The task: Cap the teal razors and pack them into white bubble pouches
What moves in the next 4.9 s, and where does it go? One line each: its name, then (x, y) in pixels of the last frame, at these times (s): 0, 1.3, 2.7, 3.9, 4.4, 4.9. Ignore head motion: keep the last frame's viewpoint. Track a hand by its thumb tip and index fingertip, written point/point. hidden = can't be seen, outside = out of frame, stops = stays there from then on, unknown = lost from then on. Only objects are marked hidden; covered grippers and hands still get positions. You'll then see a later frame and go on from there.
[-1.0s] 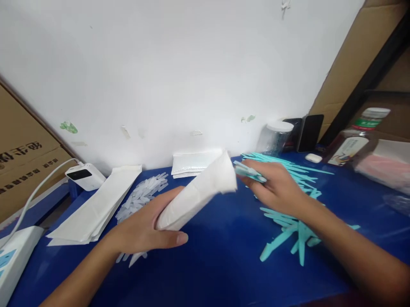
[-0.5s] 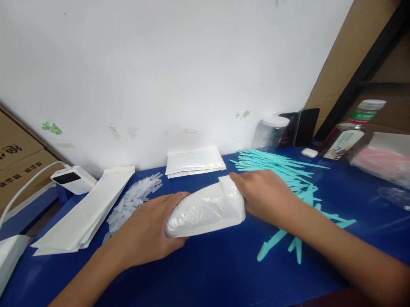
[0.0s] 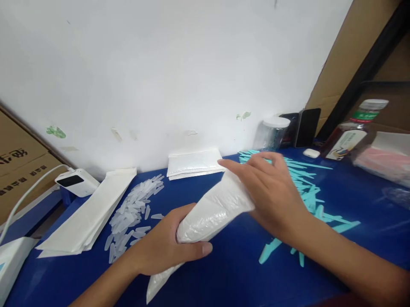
white bubble pouch: (202, 220) (197, 199) (188, 193) stops
teal razor: hidden hidden hidden (220, 187) (217, 199) (258, 152)
clear razor cap: hidden hidden hidden (187, 200) (196, 204) (241, 148)
left hand: (213, 250)/(211, 221) (194, 226)/(214, 213) (162, 188)/(162, 190) (190, 199)/(190, 199) (194, 204)/(194, 203) (170, 196)/(170, 190)
right hand: (244, 180)/(221, 163) (209, 195)/(220, 201) (263, 177)/(265, 183) (222, 192)/(225, 192) (215, 207)/(214, 202) (252, 164)/(260, 166)

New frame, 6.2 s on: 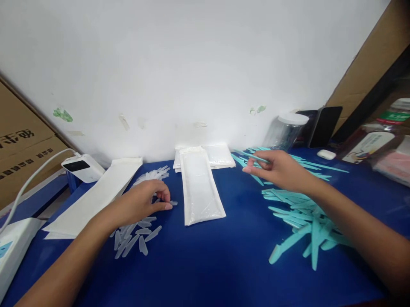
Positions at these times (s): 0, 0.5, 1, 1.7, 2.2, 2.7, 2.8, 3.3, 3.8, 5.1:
teal razor: (258, 158) (243, 179) (240, 191) (238, 197) (221, 207) (279, 142) (281, 143) (279, 146) (286, 138) (265, 147)
teal razor: (251, 171) (237, 194) (240, 213) (240, 220) (224, 205) (279, 144) (281, 145) (279, 148) (284, 140) (262, 149)
teal razor: hidden hidden hidden hidden hidden hidden hidden hidden (252, 148) (227, 168)
clear razor cap: (239, 152) (224, 174) (221, 188) (218, 196) (197, 208) (264, 134) (266, 136) hidden hidden hidden
clear razor cap: (173, 203) (192, 187) (203, 198) (212, 211) (209, 199) hidden hidden hidden hidden hidden
left hand: (174, 202)/(169, 203) (195, 190)/(194, 185) (202, 201)/(205, 197) (208, 213)/(213, 209) (208, 205)/(210, 189) (170, 182)/(168, 178) (164, 180)/(159, 178) (157, 183)/(152, 179) (160, 181)/(158, 184) (187, 189)/(191, 182)
right hand: (244, 170)/(252, 171) (231, 198)/(242, 197) (234, 216)/(244, 214) (235, 226)/(243, 221) (222, 221)/(240, 222) (275, 153)/(278, 155) (277, 155)/(282, 157) (276, 155)/(282, 158) (263, 148)/(271, 153) (244, 163)/(249, 174)

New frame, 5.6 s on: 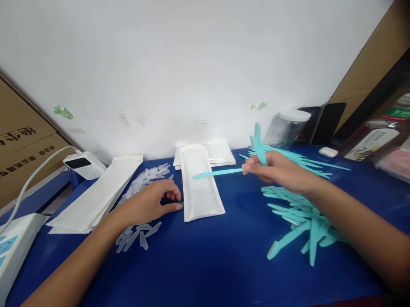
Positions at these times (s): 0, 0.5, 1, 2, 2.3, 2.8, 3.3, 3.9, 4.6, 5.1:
white bubble pouch: (201, 183) (201, 183) (201, 183) (201, 183) (201, 183) (208, 191) (193, 206) (197, 232) (204, 204) (193, 172)
teal razor: (260, 149) (255, 151) (257, 150) (227, 200) (229, 177) (228, 182) (231, 180) (260, 167) (230, 143) hidden
teal razor: (258, 151) (254, 153) (255, 154) (227, 200) (228, 179) (226, 184) (229, 181) (260, 168) (227, 145) hidden
teal razor: (224, 172) (221, 175) (218, 177) (227, 200) (230, 176) (231, 182) (234, 179) (260, 167) (231, 141) hidden
clear razor cap: (181, 205) (176, 182) (186, 183) (203, 199) hidden hidden hidden hidden hidden hidden
left hand: (182, 205)/(178, 202) (178, 185)/(176, 185) (185, 186)/(184, 184) (203, 199)/(201, 194) (186, 177)/(178, 174) (199, 182)/(200, 178) (202, 213)/(214, 202) (211, 245)/(214, 214) (220, 237)/(212, 199) (215, 210)/(207, 190)
right hand: (242, 166)/(245, 176) (238, 172)/(242, 180) (238, 172)/(241, 180) (224, 208)/(237, 215) (224, 189)/(224, 195) (213, 203)/(231, 204) (221, 187)/(220, 199) (259, 157)/(266, 167) (259, 153)/(292, 100) (229, 190)/(219, 182)

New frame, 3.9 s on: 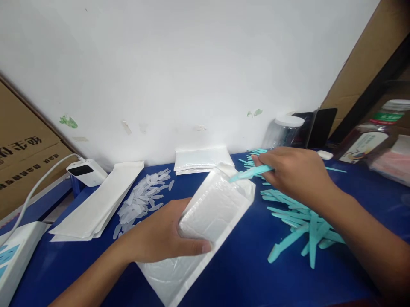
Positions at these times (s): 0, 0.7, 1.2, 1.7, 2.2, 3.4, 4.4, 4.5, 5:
white bubble pouch: (199, 235) (204, 207) (193, 177) (210, 206) (202, 192) stops
teal razor: (258, 171) (228, 148) hidden hidden hidden hidden hidden hidden hidden
teal razor: (258, 171) (226, 150) hidden hidden hidden hidden hidden hidden hidden
teal razor: (258, 171) (229, 146) hidden hidden hidden hidden hidden hidden hidden
clear razor cap: hidden hidden hidden hidden hidden (178, 176) (205, 193) stops
left hand: (212, 247)/(214, 217) (221, 239)/(212, 202) (216, 213)/(207, 194) (211, 205)/(216, 208) (196, 188)/(189, 172) (178, 179)/(178, 178) (201, 197)/(203, 193) stops
right hand: (256, 161)/(264, 170) (255, 157)/(282, 110) (228, 193)/(219, 185) (218, 203)/(225, 208) (221, 195)/(214, 185) (271, 163)/(272, 166) (228, 192)/(222, 190) stops

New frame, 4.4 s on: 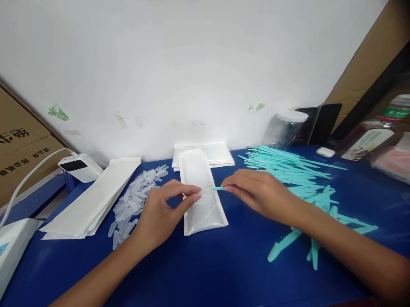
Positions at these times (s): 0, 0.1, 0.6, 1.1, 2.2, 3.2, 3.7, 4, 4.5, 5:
white bubble pouch: (201, 192) (201, 192) (201, 192) (201, 192) (201, 192) (198, 225) (200, 238) (202, 239) (203, 223) (207, 217)
teal razor: (221, 188) (220, 190) (221, 189) (221, 200) (230, 162) (232, 163) (234, 181) hidden hidden hidden
clear razor cap: (204, 191) (204, 192) (205, 190) (211, 200) (212, 156) (213, 164) hidden hidden hidden hidden
left hand: (200, 196)/(202, 191) (200, 196)/(202, 192) (200, 196)/(202, 193) (209, 202)/(211, 200) (194, 185)/(181, 175) (211, 225)/(211, 216) (218, 252)/(223, 223) (221, 259)/(229, 219) (212, 214)/(213, 193) (219, 223)/(218, 203)
right hand: (228, 190)/(221, 188) (227, 192)/(221, 189) (227, 192)/(220, 189) (219, 208)/(217, 202) (236, 164)/(234, 167) (243, 155)/(244, 163) (238, 176)/(225, 182) (229, 187)/(233, 191) (235, 169)/(227, 160) (217, 201)/(212, 204)

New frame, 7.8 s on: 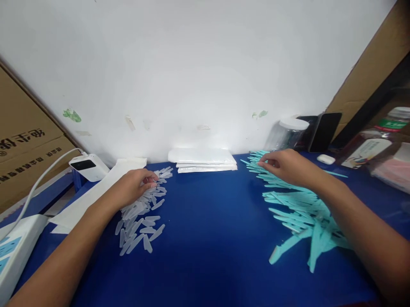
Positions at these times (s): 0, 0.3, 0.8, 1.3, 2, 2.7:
teal razor: hidden hidden hidden hidden (236, 188) (226, 197)
clear razor cap: hidden hidden (163, 171) (189, 185) (196, 195) (205, 200)
left hand: (158, 184)/(157, 182) (155, 186)/(153, 186) (166, 172)/(164, 170) (191, 185)/(186, 184) (203, 200)/(201, 191) (207, 203)/(209, 211)
right hand: (258, 164)/(260, 168) (259, 163)/(261, 167) (272, 177)/(274, 179) (259, 168)/(263, 170) (234, 190)/(227, 191) (227, 202)/(218, 201)

